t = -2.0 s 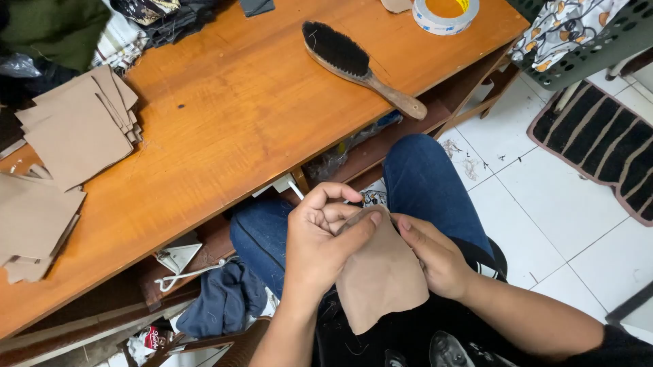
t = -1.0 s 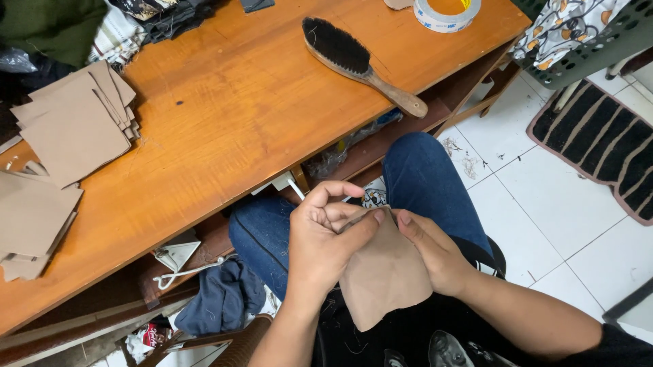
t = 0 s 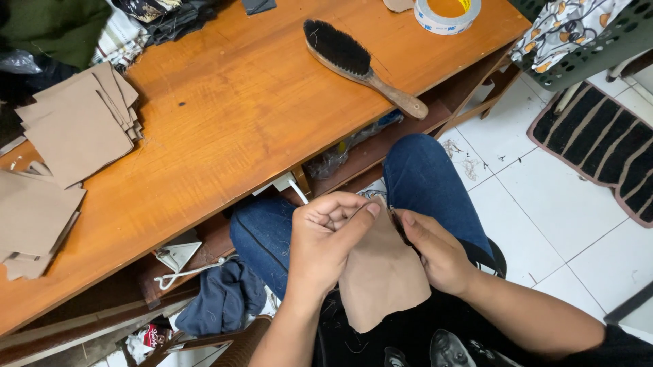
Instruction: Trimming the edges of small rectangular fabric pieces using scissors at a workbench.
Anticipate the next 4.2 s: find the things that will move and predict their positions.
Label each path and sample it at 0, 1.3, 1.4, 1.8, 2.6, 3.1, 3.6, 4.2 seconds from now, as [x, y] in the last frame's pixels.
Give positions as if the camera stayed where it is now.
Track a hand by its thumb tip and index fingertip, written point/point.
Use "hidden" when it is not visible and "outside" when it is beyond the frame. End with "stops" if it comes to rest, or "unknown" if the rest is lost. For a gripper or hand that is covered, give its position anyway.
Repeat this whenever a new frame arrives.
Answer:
tan rectangular fabric piece: [383, 269] [386, 281] [386, 281] [384, 280] [384, 280] [374, 262] [362, 211] [359, 245]
black thread snips: [401, 228] [403, 229] [403, 229] [403, 230] [402, 226] [414, 217] [441, 190] [442, 134]
left hand: [378, 205]/[376, 201] [387, 216]/[385, 221] [386, 217]/[385, 221] [385, 217]/[384, 221] [387, 218]/[385, 223] [373, 207]/[373, 211] [325, 186]/[343, 182] [348, 233]/[369, 210]
right hand: [406, 207]/[380, 243] [405, 201]/[386, 241] [404, 199]/[384, 243] [405, 195]/[382, 241] [407, 198]/[382, 237] [425, 180]/[410, 221] [390, 188]/[434, 198] [396, 131]/[436, 137]

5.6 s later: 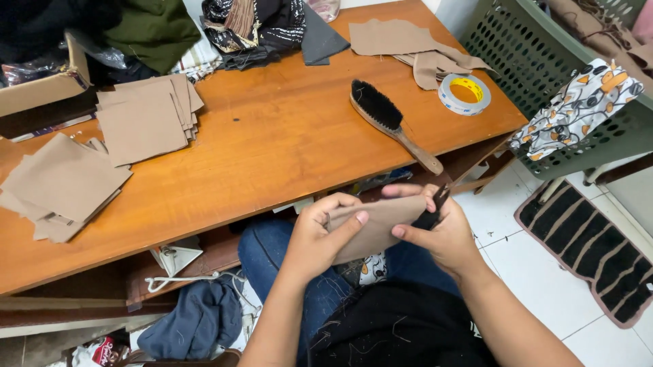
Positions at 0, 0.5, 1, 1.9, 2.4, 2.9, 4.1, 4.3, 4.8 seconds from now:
tan rectangular fabric piece: [373, 226] [331, 206] [170, 118] [132, 124] stops
black thread snips: [434, 208] [377, 185] [199, 84] [287, 110] stops
left hand: [369, 214]/[370, 208] [304, 194]/[311, 206] [95, 228]/[102, 220] [140, 247]/[167, 260] unknown
right hand: [386, 227]/[429, 213] [346, 189]/[381, 184] [166, 92]/[198, 84] [277, 109]/[299, 115] [275, 108]/[293, 113] [276, 108]/[295, 113] [278, 108]/[297, 113] stops

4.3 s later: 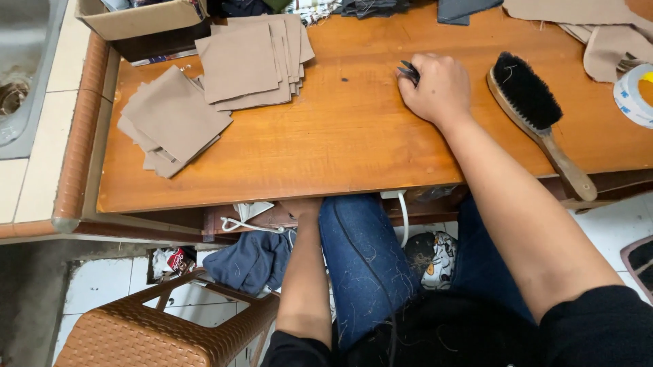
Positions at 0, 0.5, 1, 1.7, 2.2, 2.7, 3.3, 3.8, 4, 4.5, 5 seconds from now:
left hand: [305, 195]/[288, 192] [309, 200]/[289, 193] [310, 204]/[300, 202] [316, 215]/[305, 209] [318, 201]/[307, 191] [309, 205]/[295, 192] stops
right hand: [399, 73]/[422, 83] [402, 72]/[424, 84] [403, 73]/[425, 83] [403, 73]/[421, 82] [407, 72]/[425, 80] [407, 72]/[424, 82] [408, 75]/[425, 81] [412, 76]/[427, 80] stops

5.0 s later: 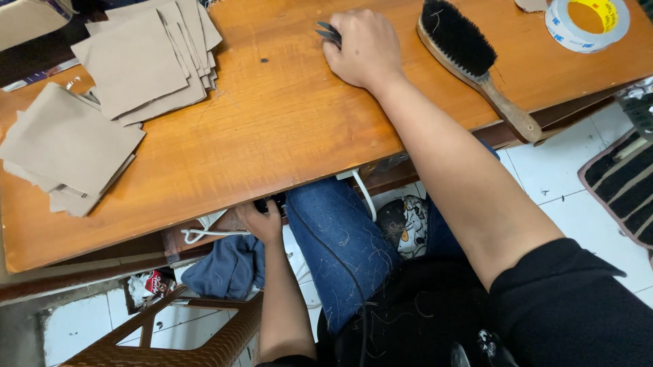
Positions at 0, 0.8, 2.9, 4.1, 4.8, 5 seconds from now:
black thread snips: [331, 35] [333, 35] [345, 25] [357, 1] [349, 37] [350, 33]
left hand: [268, 202]/[248, 193] [280, 208]/[252, 194] [305, 79]/[253, 35] [312, 95]/[279, 74] [323, 87]/[291, 74] [326, 88]/[296, 71]
right hand: [332, 40]/[348, 48] [332, 41]/[348, 47] [348, 38]/outside [345, 6]/outside [351, 42]/[327, 14] [351, 40]/outside

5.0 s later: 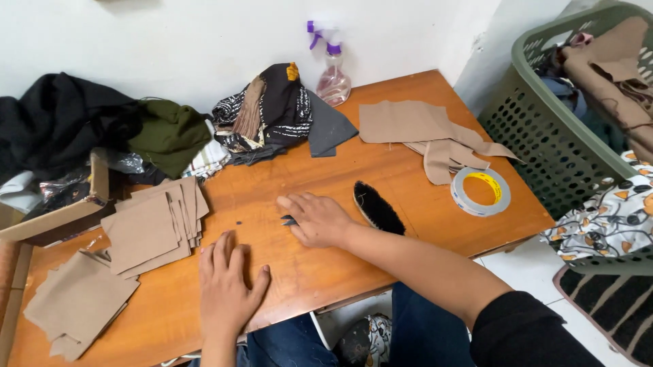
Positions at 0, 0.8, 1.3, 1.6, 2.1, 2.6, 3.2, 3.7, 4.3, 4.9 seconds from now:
black thread snips: [291, 220] [305, 218] [364, 186] [380, 170] [394, 163] [370, 182] [337, 165] [342, 160] stops
wooden brush with black bristles: [386, 217] [386, 217] [467, 205] [461, 194] stops
tape roll with yellow core: [481, 192] [481, 192] [505, 183] stops
tan fabric piece with black mark: [404, 121] [404, 121] [404, 121] [404, 121] [397, 116] [319, 189] [300, 132] [284, 145] [288, 160] [292, 164]
left hand: [266, 269]/[247, 253] [266, 269]/[235, 250] [271, 250]/[240, 246] [354, 161]/[349, 157] [359, 110]/[357, 111] [323, 165]/[305, 156] [218, 152]/[257, 146] [261, 148]/[263, 138] [248, 155]/[266, 139] [289, 177]/[288, 160]
right hand: [292, 224]/[280, 200] [309, 222]/[290, 196] [359, 183]/[357, 168] [374, 169]/[376, 166] [387, 158]/[394, 141] [345, 194]/[347, 174] [328, 124]/[308, 133] [350, 129]/[319, 140] [316, 157]/[317, 157] [322, 144]/[319, 148]

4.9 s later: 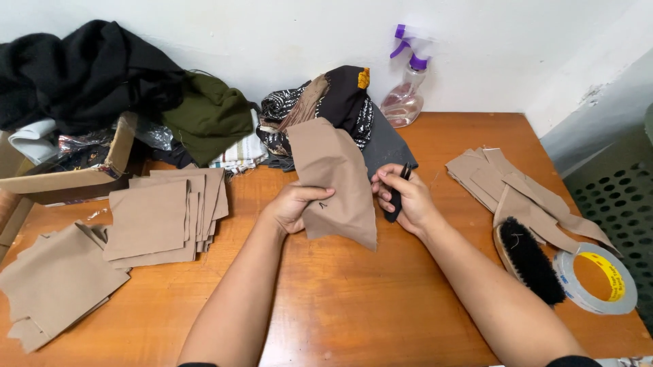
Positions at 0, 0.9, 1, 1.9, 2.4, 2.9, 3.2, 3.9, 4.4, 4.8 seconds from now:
black thread snips: [397, 194] [397, 196] [399, 194] [395, 194] [409, 184] [402, 191] [399, 192] [408, 186] [398, 190] [398, 189]
tan fabric piece with black mark: [335, 183] [349, 205] [348, 201] [347, 206] [347, 214] [344, 213] [350, 214] [343, 210] [346, 211] [351, 213]
left hand: [329, 198]/[331, 177] [340, 191]/[340, 167] [341, 178]/[341, 161] [329, 160]/[331, 158] [345, 169]/[343, 169] [340, 164]/[339, 172] [340, 168]/[340, 183] [333, 167]/[336, 182] [337, 168]/[339, 182] [345, 169]/[343, 188]
right hand: [380, 172]/[376, 176] [371, 188]/[373, 184] [372, 186]/[375, 182] [373, 178]/[369, 180] [404, 155]/[401, 157] [401, 158]/[387, 173] [376, 177]/[375, 178] [402, 156]/[399, 161] [378, 172]/[375, 177] [391, 163]/[385, 167]

